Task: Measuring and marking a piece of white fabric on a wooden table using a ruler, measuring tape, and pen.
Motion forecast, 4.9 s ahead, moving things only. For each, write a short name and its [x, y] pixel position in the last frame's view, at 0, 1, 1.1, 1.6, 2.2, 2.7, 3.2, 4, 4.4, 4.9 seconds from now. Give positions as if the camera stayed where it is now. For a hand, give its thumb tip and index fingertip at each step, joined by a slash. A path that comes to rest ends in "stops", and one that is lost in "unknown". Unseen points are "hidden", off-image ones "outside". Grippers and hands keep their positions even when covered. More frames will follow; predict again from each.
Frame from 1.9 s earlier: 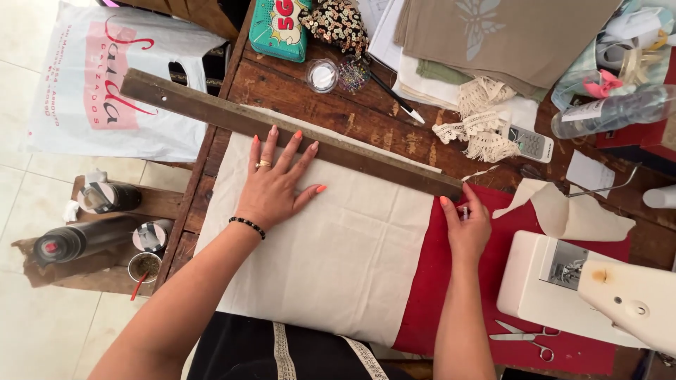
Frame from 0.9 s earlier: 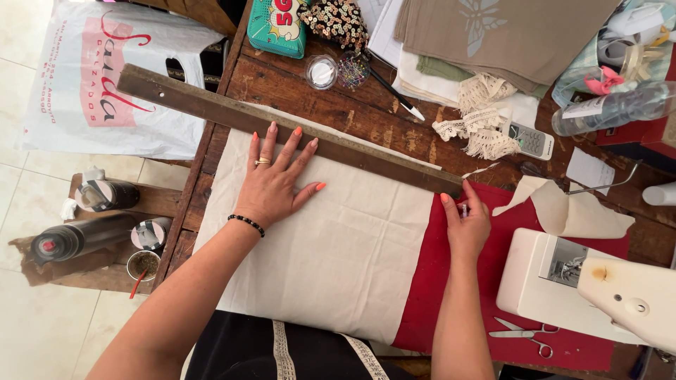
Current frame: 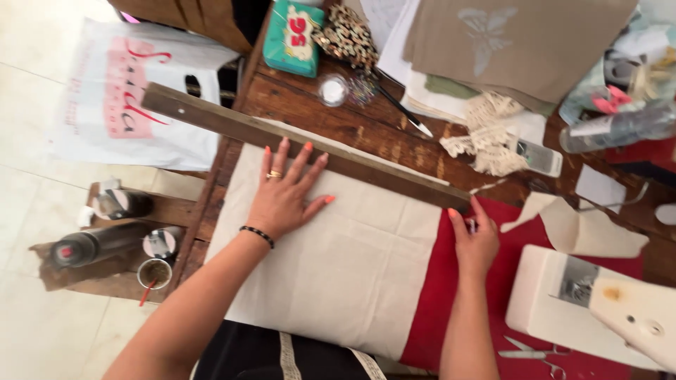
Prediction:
long brown ruler: [306, 149] [305, 148] [304, 147] [304, 148] [303, 147] [302, 148] [295, 146] stops
lilac pen: [472, 225] [290, 111] [284, 111] [279, 111] [309, 121] [340, 133] [414, 161] stops
right hand: [452, 211]/[474, 198] [302, 104]/[299, 102] [297, 103]/[293, 102] [289, 103]/[286, 102] [321, 116]/[317, 112] [352, 128]/[348, 124] [429, 156]/[425, 154] stops

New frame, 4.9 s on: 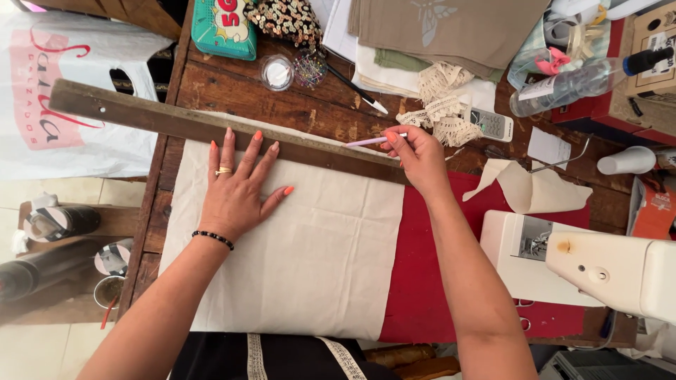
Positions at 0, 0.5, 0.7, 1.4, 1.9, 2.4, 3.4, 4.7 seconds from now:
long brown ruler: [240, 135] [238, 135] [238, 135] [239, 135] [239, 135] [237, 134] [240, 135] [242, 284]
lilac pen: [376, 140] [399, 131] [421, 145] [420, 152] [419, 153] [392, 152] [482, 209] outside
left hand: [290, 190]/[278, 145] [290, 189]/[277, 146] [290, 190]/[277, 146] [290, 189]/[277, 146] [289, 189]/[276, 146] [289, 189]/[276, 147] [289, 187]/[276, 145] [243, 345]/[269, 341]
right hand: [390, 135]/[386, 132] [423, 131]/[416, 127] [448, 146]/[438, 143] [446, 160]/[436, 154] [445, 161]/[435, 155] [414, 149]/[405, 148] [512, 186]/[499, 187] outside

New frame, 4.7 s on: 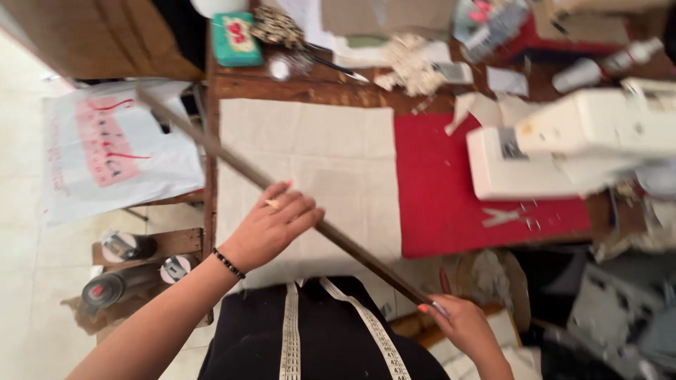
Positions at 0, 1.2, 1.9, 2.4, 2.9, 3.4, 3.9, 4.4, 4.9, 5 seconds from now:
long brown ruler: [290, 204] [473, 126] [402, 124] [343, 197] [340, 276] [362, 246] [353, 161] [381, 153] [294, 296] [390, 331]
lilac pen: [440, 310] [540, 279] [503, 266] [515, 265] [486, 251] [519, 261] [514, 241] [498, 239] [455, 261] [490, 266]
large white fabric piece: [308, 190] [307, 184] [336, 175] [341, 164] [341, 164] [341, 164] [327, 171] [325, 170] [333, 166] [334, 166]
left hand: [303, 214]/[320, 210] [334, 221]/[334, 181] [389, 193]/[367, 156] [290, 277]/[285, 266] [227, 289]/[228, 292] [276, 267]/[265, 254] [317, 274]/[306, 238] [383, 239]/[388, 230] [376, 213]/[380, 209] [388, 236]/[391, 219]
right hand: [426, 308]/[426, 305] [519, 268]/[502, 268] [491, 241]/[478, 238] [495, 253]/[480, 259] [466, 261]/[465, 259] [516, 237]/[520, 251] [516, 204]/[502, 206] [504, 205]/[488, 207] [452, 229]/[437, 230] [491, 235]/[472, 235]

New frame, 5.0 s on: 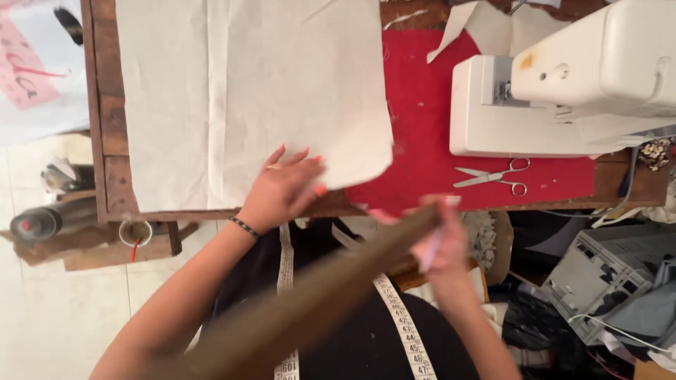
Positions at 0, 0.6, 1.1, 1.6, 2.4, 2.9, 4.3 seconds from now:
long brown ruler: [306, 298] [263, 125] [201, 202] [312, 135] [340, 151] [348, 148] [351, 141]
lilac pen: [437, 236] [471, 195] [436, 233] [462, 292] [358, 308] [362, 307] [367, 297]
large white fabric piece: [254, 97] [248, 95] [223, 102] stops
left hand: [317, 192]/[323, 171] [325, 216]/[332, 175] [158, 174]/[154, 147] [274, 116]/[230, 50] [321, 165]/[316, 110] [355, 152]/[354, 95] [353, 170]/[356, 95]
right hand: [448, 199]/[425, 197] [479, 160]/[470, 165] [436, 203]/[431, 205] [447, 280]/[437, 275] [341, 295]/[331, 287] [347, 293]/[338, 280] [353, 288]/[346, 281]

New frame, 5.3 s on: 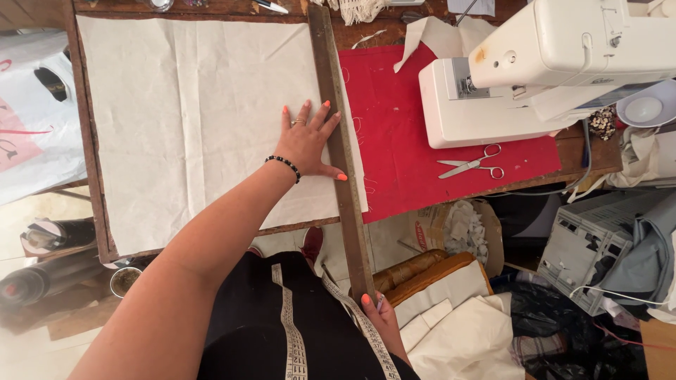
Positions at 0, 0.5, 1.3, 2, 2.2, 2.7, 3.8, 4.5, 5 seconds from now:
lilac pen: [380, 304] [380, 305] [380, 305] [423, 211] [401, 102] [354, 42] [353, 91] [371, 202] [394, 247]
right hand: [364, 295]/[358, 299] [364, 296]/[357, 297] [363, 296]/[358, 300] [450, 183]/[422, 194] [408, 94]/[403, 97] [357, 41]/[354, 33] [349, 95]/[346, 84] [377, 214]/[369, 197] [413, 266]/[406, 275]

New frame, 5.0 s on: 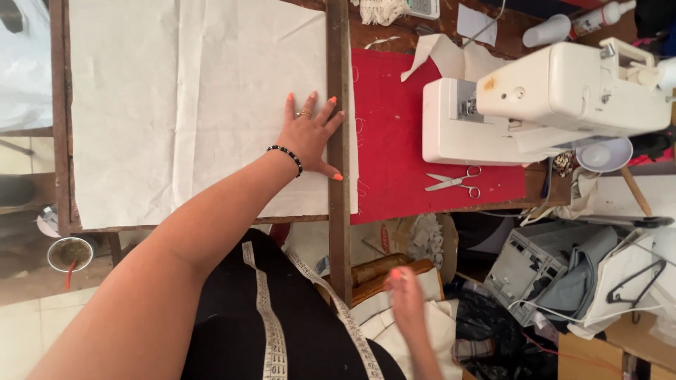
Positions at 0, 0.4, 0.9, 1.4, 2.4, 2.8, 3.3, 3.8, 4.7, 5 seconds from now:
long brown ruler: [338, 148] [372, 143] [533, 168] [360, 129] [232, 185] [215, 262] [226, 233] [223, 234] [210, 233] [219, 231]
lilac pen: [381, 251] [391, 285] [467, 292] [382, 271] [446, 249] [413, 234] [403, 221] stops
left hand: [342, 182]/[342, 112] [343, 139]/[339, 84] [224, 249]/[229, 216] [333, 209]/[329, 151] [249, 198]/[263, 168] [162, 263]/[180, 246] [117, 238]/[128, 221] [119, 244]/[132, 227] [124, 241]/[140, 226] [183, 244]/[197, 229]
right hand: [395, 270]/[385, 278] [375, 274]/[374, 279] [463, 276]/[453, 295] [371, 258]/[367, 268] [423, 244]/[424, 243] [398, 227]/[394, 232] [391, 211]/[391, 216] [390, 213]/[396, 214] stops

